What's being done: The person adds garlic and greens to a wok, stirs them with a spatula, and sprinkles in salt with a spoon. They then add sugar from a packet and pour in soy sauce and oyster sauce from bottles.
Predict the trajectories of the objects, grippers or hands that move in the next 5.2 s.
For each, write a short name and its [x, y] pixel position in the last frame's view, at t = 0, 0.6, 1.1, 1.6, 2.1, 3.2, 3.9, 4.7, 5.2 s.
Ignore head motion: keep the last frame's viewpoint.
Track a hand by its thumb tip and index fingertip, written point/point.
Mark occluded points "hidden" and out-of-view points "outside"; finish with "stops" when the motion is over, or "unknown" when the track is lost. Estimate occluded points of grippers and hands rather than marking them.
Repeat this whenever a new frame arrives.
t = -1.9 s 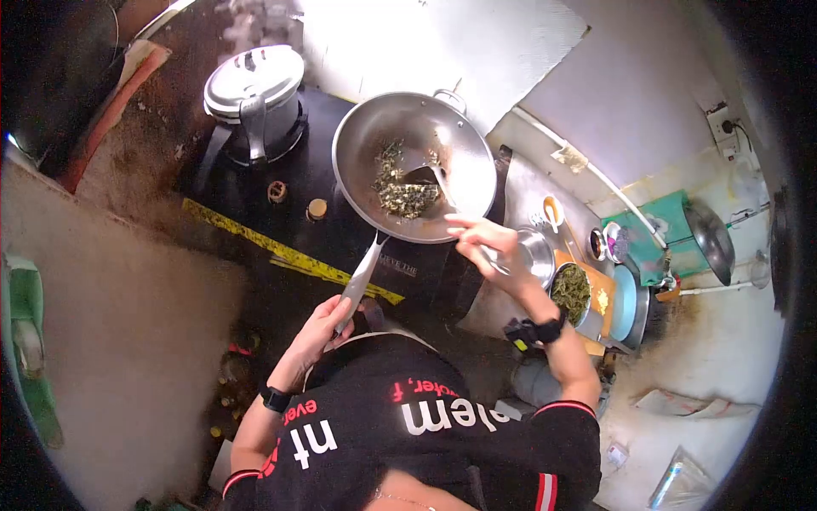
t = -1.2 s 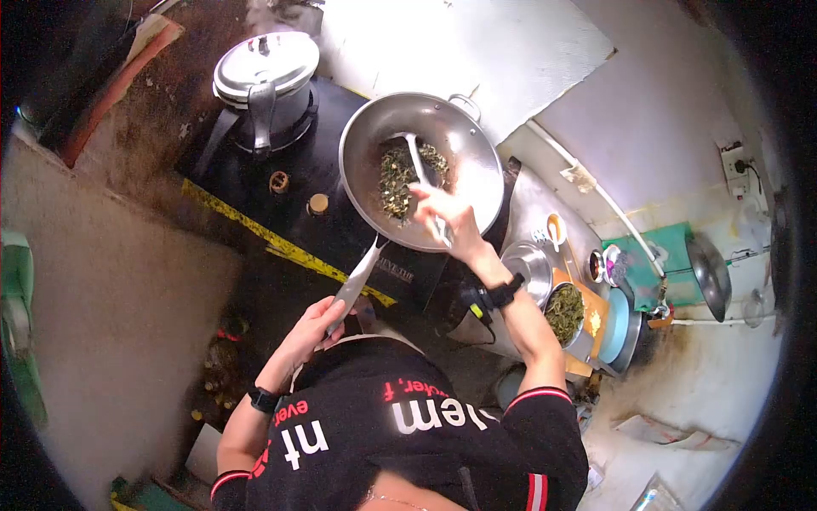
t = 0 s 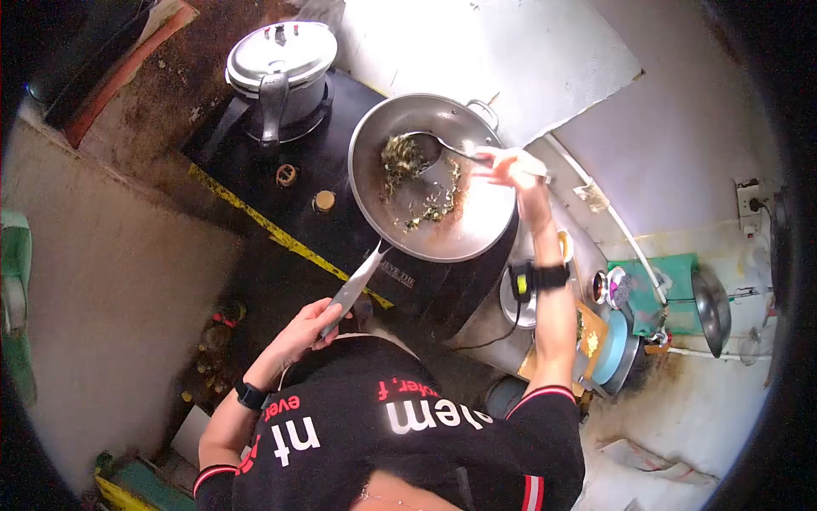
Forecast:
metal spatula: [462, 153] [453, 205] [451, 244] [444, 165] [440, 219] [485, 228] [469, 143] [490, 226] [437, 215]
chopped greens and garlic: [408, 169] [416, 183] [419, 191] [412, 182] [435, 186] [424, 189] [412, 186] [441, 197] [442, 176]
right hand: [506, 166]/[497, 177] [466, 236]/[465, 240] [471, 296]/[477, 297] [452, 201]/[449, 199] [454, 249]/[455, 256] [495, 247]/[499, 248] [474, 115]/[476, 125] [501, 245]/[496, 249] [441, 246]/[442, 245]

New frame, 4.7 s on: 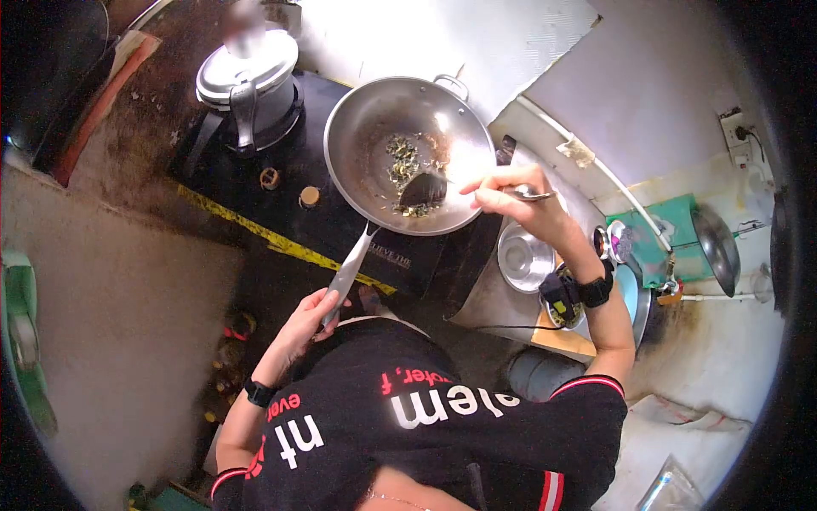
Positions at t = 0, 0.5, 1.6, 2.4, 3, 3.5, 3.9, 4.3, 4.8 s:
metal spatula: [465, 185] [415, 187] [476, 215] [461, 193] [457, 155] [461, 168] [426, 183] [448, 198] [445, 203]
chopped greens and garlic: [411, 166] [415, 149] [413, 189] [394, 173] [397, 160] [396, 159] [402, 170] [398, 169] hidden
left hand: [337, 292]/[346, 305] [336, 292]/[346, 305] [346, 297]/[348, 297] [354, 309]/[349, 300] [340, 358]/[340, 359] [347, 388]/[355, 391] [324, 412]/[333, 413] [302, 427]/[311, 430] [261, 367]/[267, 368]
right hand: [479, 203]/[476, 208] [421, 215]/[423, 214] [501, 248]/[506, 252] [463, 216]/[460, 219] [473, 163]/[464, 160] [492, 155]/[491, 162] [444, 241]/[439, 235] [455, 246]/[448, 233] [391, 370]/[389, 365]

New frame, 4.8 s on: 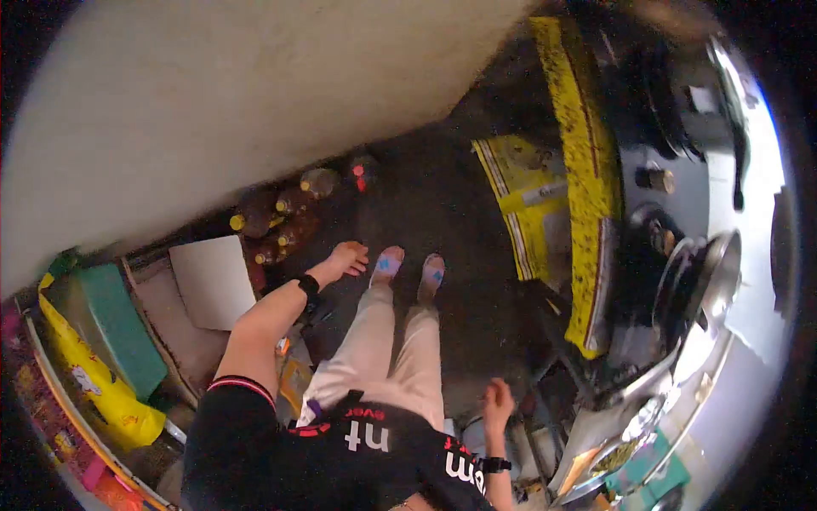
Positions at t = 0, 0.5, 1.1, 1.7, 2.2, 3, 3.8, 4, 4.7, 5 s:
metal spatula: [677, 358] [677, 358] [677, 358] [677, 358] [677, 358] [706, 338] [702, 370] [695, 372] stops
soy sauce bottle with red handle: [363, 171] [365, 170] [378, 194] [530, 476] [685, 482] [711, 395] [707, 354] [706, 347] [704, 321] [704, 316]
red bottle cap: [357, 170] [357, 172] [392, 186] [584, 337] hidden hidden hidden hidden hidden hidden
left hand: [367, 250]/[368, 253] [367, 188]/[363, 181] [385, 211]/[378, 212] [540, 456]/[525, 448] [691, 481]/[685, 478] [727, 380]/[716, 382] [718, 353]/[710, 331] [714, 352]/[710, 324] [711, 328]/[711, 302] [710, 326]/[711, 295]
right hand: [492, 388]/[494, 381] [485, 334]/[484, 331] [451, 246]/[453, 234] [580, 484]/[605, 476] unknown

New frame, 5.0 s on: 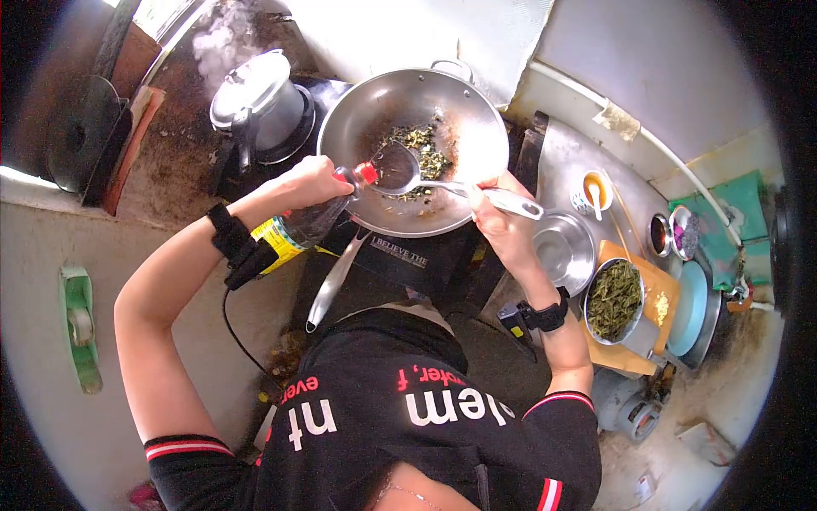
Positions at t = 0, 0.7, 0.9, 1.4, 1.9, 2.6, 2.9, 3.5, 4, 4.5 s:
metal spatula: [449, 187] [451, 188] [451, 187] [449, 187] [449, 189] [450, 190] [450, 191] [460, 186] [476, 179] [458, 143]
soy sauce bottle with red handle: [304, 222] [300, 222] [300, 222] [300, 221] [300, 221] [299, 222] [300, 221] [299, 221] [296, 242] [291, 269]
left hand: [350, 192]/[323, 189] [348, 189]/[321, 189] [348, 188]/[321, 190] [349, 188]/[321, 190] [348, 188]/[320, 192] [348, 189]/[320, 192] [347, 189]/[319, 191] [342, 187]/[319, 192] [318, 211]/[303, 219] [301, 246]/[292, 255]
right hand: [471, 191]/[472, 192] [470, 190]/[473, 192] [470, 189]/[473, 192] [467, 188]/[469, 192] [468, 189]/[471, 191] [470, 191]/[472, 194] [470, 191]/[472, 195] [487, 184]/[489, 187] [493, 174]/[493, 175] [473, 135]/[471, 136]

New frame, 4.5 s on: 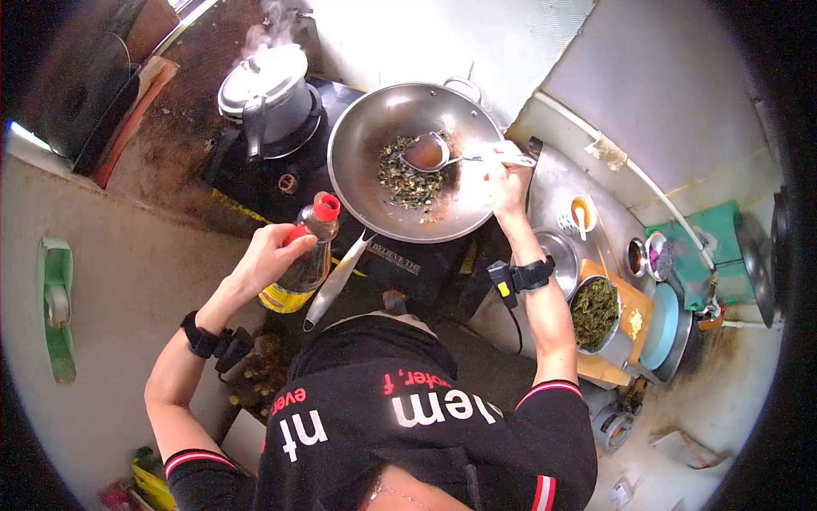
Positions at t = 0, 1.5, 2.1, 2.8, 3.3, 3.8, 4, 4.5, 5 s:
metal spatula: [465, 158] [429, 200] stops
soy sauce bottle with red handle: [300, 263] [230, 397] [243, 367] [277, 319] [269, 312] stops
left hand: [313, 241]/[300, 249] [216, 397]/[217, 394] [247, 362]/[246, 366] [279, 320]/[277, 319] [292, 380]/[294, 372] [289, 478]/[296, 477] [299, 504]/[302, 501] outside outside
right hand: [486, 153]/[483, 153] [199, 406]/[185, 398] [232, 346]/[238, 344] [353, 330]/[358, 324] [284, 344]/[283, 339] [211, 460]/[206, 456] outside unknown

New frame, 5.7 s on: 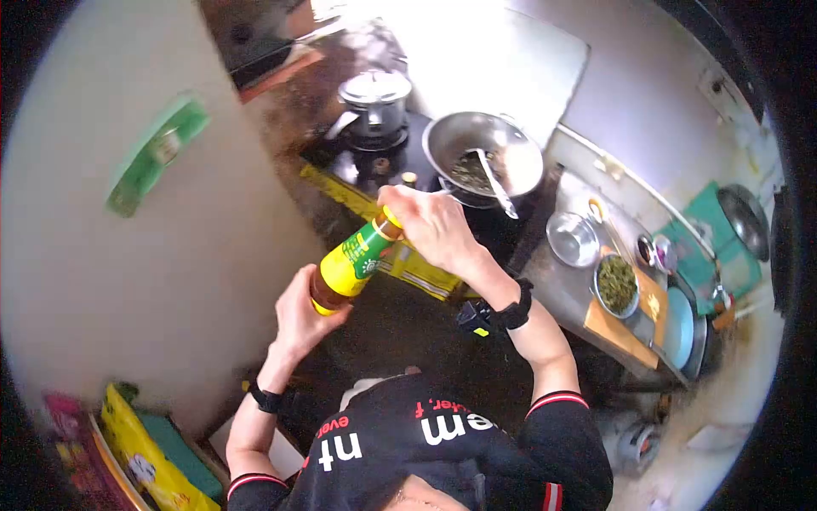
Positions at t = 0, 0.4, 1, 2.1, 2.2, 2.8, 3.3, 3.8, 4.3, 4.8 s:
metal spatula: [490, 176] [490, 176] [490, 176] [525, 176] stops
oyster sauce bottle with yellow-green label: [352, 262] [396, 227] [399, 180] [421, 146] [422, 142] [422, 137] [423, 137] [434, 146] [437, 149] [428, 147]
left hand: [347, 307]/[322, 274] [382, 263]/[385, 228] [386, 177]/[400, 178] [424, 141]/[422, 146] [427, 137]/[423, 143] [429, 133]/[423, 137] [431, 135]/[427, 139] [439, 144]/[438, 147] [444, 150]/[442, 152] [432, 149]/[430, 150]
right hand: [382, 199]/[388, 205] [451, 161]/[455, 177] [521, 148]/[511, 150] [535, 211]/[537, 194] stops

